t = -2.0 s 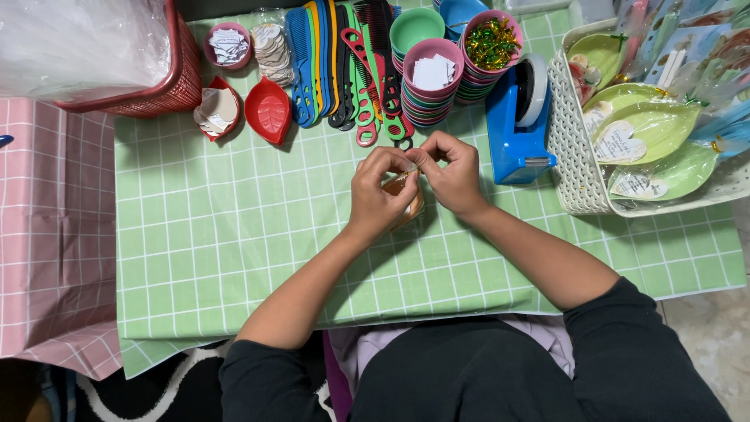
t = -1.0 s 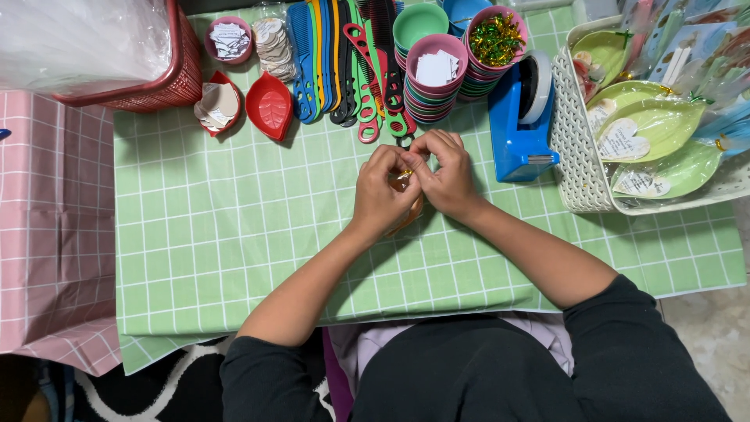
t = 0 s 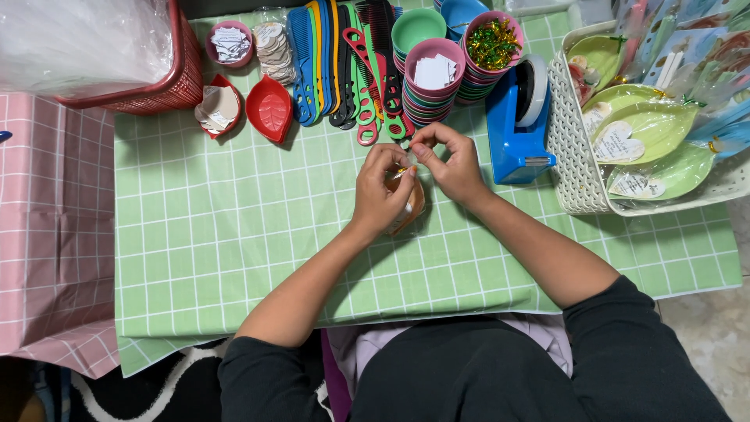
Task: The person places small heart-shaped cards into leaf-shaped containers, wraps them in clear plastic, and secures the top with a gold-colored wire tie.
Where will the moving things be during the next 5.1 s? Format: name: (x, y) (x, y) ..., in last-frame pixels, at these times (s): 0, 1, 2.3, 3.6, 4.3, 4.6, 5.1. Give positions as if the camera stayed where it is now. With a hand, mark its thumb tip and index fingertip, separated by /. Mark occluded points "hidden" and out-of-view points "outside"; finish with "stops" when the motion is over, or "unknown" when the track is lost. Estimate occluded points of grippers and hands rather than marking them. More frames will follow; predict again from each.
orange leaf dish in tied clear wrap: (408, 202) (405, 201) (410, 194) outside (722, 181) stops
left hand: (414, 168)/(407, 168) (409, 168)/(404, 161) (384, 148)/(388, 150) (384, 150)/(387, 151) (389, 155)/(393, 157) (393, 159)/(397, 161) (371, 150)/(375, 151)
right hand: (408, 144)/(407, 146) (451, 136)/(427, 142) (394, 157)/(393, 152) outside outside (682, 191)/(644, 182) (444, 173)/(413, 184)

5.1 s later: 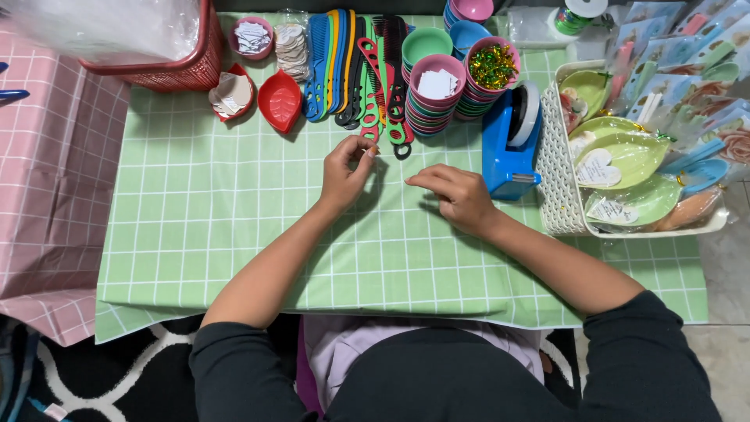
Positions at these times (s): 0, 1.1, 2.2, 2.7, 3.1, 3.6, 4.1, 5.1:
red leaf-shaped dish: (280, 100) (280, 100) (280, 100) (280, 100) (280, 100) (280, 100) (287, 100) (403, 190)
white heart-shaped card: hidden hidden hidden hidden (269, 99) (289, 101) (288, 106) (402, 196)
left hand: (373, 147)/(376, 148) (263, 98)/(260, 99) (252, 103)/(240, 93) (216, 83)/(214, 58) (251, 112)/(261, 58) (294, 95)/(290, 94) (284, 131)/(281, 126) (409, 235)/(410, 223)
right hand: (439, 175)/(409, 181) (422, 184)/(415, 181) stops

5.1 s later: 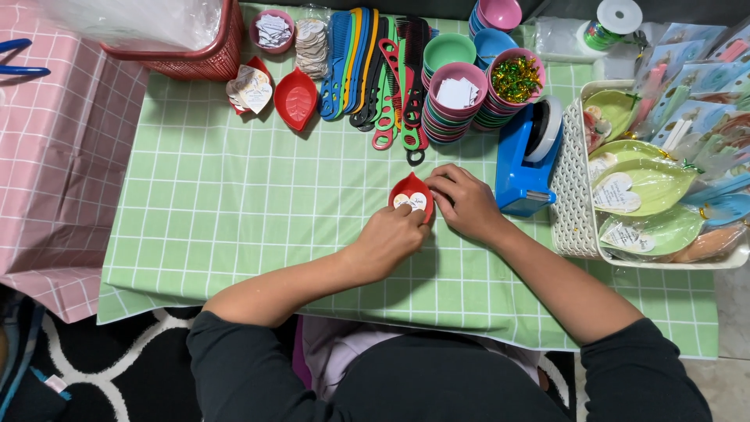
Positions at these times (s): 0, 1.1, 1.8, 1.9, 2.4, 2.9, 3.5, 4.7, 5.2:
red leaf-shaped dish: (411, 198) (413, 215) stops
clear plastic bag: hidden hidden (227, 57) (283, 56) (417, 194) (431, 219) (432, 188) (433, 206) (414, 226)
left hand: (414, 245)/(416, 232) (161, 34)/(163, 52) (214, 92)/(203, 78) (272, 107)/(268, 108) (400, 181)/(394, 177) (421, 206)/(415, 204) (404, 191)/(404, 149) (409, 209)/(424, 176) (402, 185)/(407, 165)
right hand: (432, 191)/(425, 188) (428, 199)/(426, 182) (428, 201)/(427, 182) (430, 198)/(427, 183) (478, 197)/(446, 192) (480, 173)/(458, 188) (483, 164)/(465, 180) (471, 170)/(460, 190) (449, 184)/(441, 204)

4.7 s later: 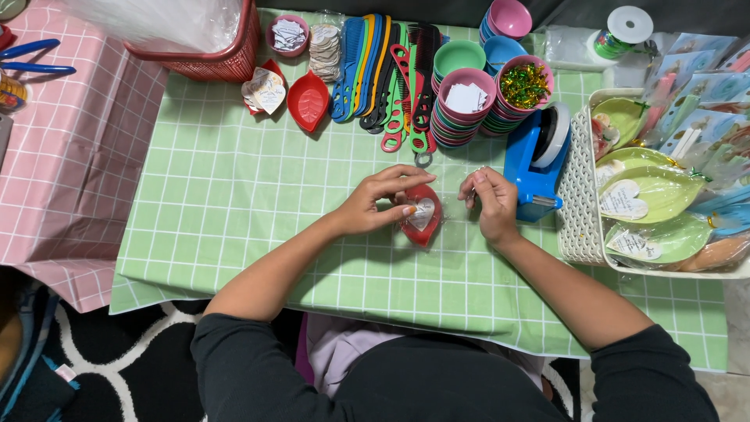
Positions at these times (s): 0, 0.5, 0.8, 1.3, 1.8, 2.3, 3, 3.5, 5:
red leaf-shaped dish: (421, 215) (421, 215) (421, 215) (421, 215) (421, 215) (421, 215) (427, 205) (387, 127) (381, 156)
white heart-shaped card: (421, 213) (421, 213) (421, 213) (421, 213) (421, 213) (421, 213) (426, 206) (387, 128) (380, 162)
clear plastic bag: (439, 205) (419, 224) (418, 228) (418, 236) (407, 247) (390, 219) (370, 203) (384, 209) (361, 200)
left hand: (415, 207)/(431, 175) (410, 184)/(414, 164) (405, 178)/(408, 168) (416, 196)/(410, 193) (416, 204)/(406, 209) (382, 177)/(374, 185) (359, 150)/(357, 159) (366, 167)/(368, 169) (374, 154)/(365, 134)
right hand: (478, 171)/(466, 191) (455, 184)/(448, 204) (456, 183)/(447, 203) (446, 193)/(443, 184) (433, 203)/(435, 206) (445, 181)/(445, 172) (442, 191)/(440, 177) (409, 111)/(410, 101) (398, 141)/(391, 122)

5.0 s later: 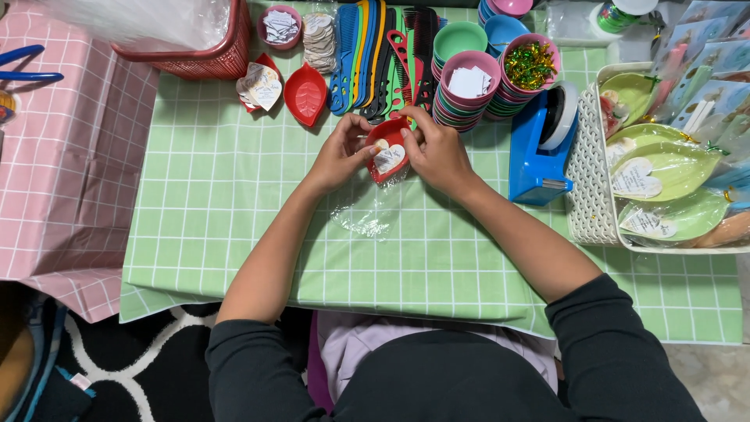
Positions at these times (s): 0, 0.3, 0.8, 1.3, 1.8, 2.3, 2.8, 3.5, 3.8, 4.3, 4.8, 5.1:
red leaf-shaped dish: (389, 151) (376, 160) (374, 178) (375, 179) (379, 171) (364, 181) (362, 169) (386, 164) (382, 166) (383, 175) (384, 180) (385, 182)
white heart-shaped card: (388, 157) (374, 166) (373, 184) (372, 183) (377, 175) (360, 186) (361, 174) (387, 171) (382, 173) (384, 181) (385, 186) (386, 188)
clear plastic bag: (369, 197) (366, 189) (368, 189) (372, 185) (376, 176) (365, 179) (365, 164) (387, 157) (383, 160) (385, 168) (385, 173) (386, 175)
left hand: (380, 149)/(369, 128) (375, 139)/(366, 119) (372, 133)/(369, 127) (368, 132)/(363, 119) (369, 139)/(377, 130) (369, 138)/(371, 136) (355, 123)/(357, 123) (375, 132)/(376, 115) (378, 132)/(382, 125) (385, 141)/(380, 138) (388, 143)/(384, 137) (389, 145)/(386, 139)
right hand: (404, 134)/(396, 115) (393, 134)/(383, 125) (383, 145)/(379, 141) (385, 144)/(390, 144) (390, 137)/(396, 139) (388, 138)/(395, 142) (395, 131)/(410, 109) (391, 133)/(388, 119) (393, 132)/(386, 125) (398, 128)/(385, 141) (397, 130)/(382, 145) (396, 135)/(384, 149)

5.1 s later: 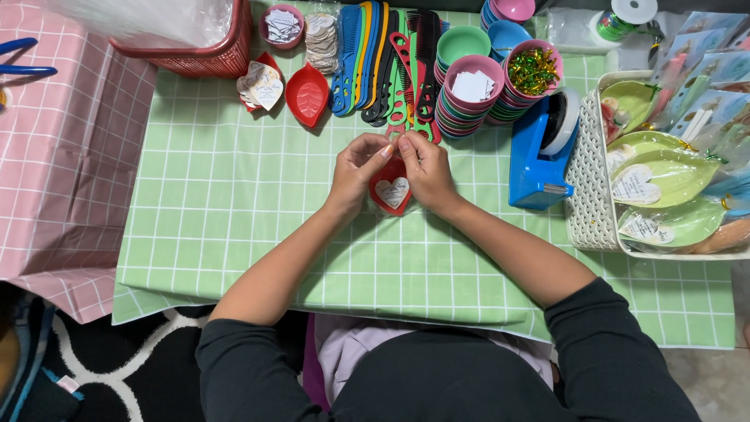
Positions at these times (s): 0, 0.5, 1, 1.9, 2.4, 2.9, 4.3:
red leaf-shaped dish: (390, 185) (391, 188) (405, 190) (409, 187) (407, 189) (402, 195) (410, 210)
white heart-shaped card: (391, 191) (392, 194) (403, 194) hidden hidden (403, 201) (410, 220)
clear plastic bag: (390, 178) (391, 181) (402, 185) (406, 185) (405, 185) (402, 190) (410, 204)
left hand: (393, 148)/(390, 142) (391, 151)/(394, 141) (386, 147)/(387, 142) (390, 149)/(387, 141) (397, 151)/(388, 126) (403, 153)/(409, 149) (407, 183)/(416, 179)
right hand: (401, 138)/(388, 152) (399, 147)/(389, 154) (397, 150)/(394, 156) (391, 157)/(398, 164) (395, 156)/(393, 167) (394, 151)/(376, 144) (532, 61)/(538, 55)

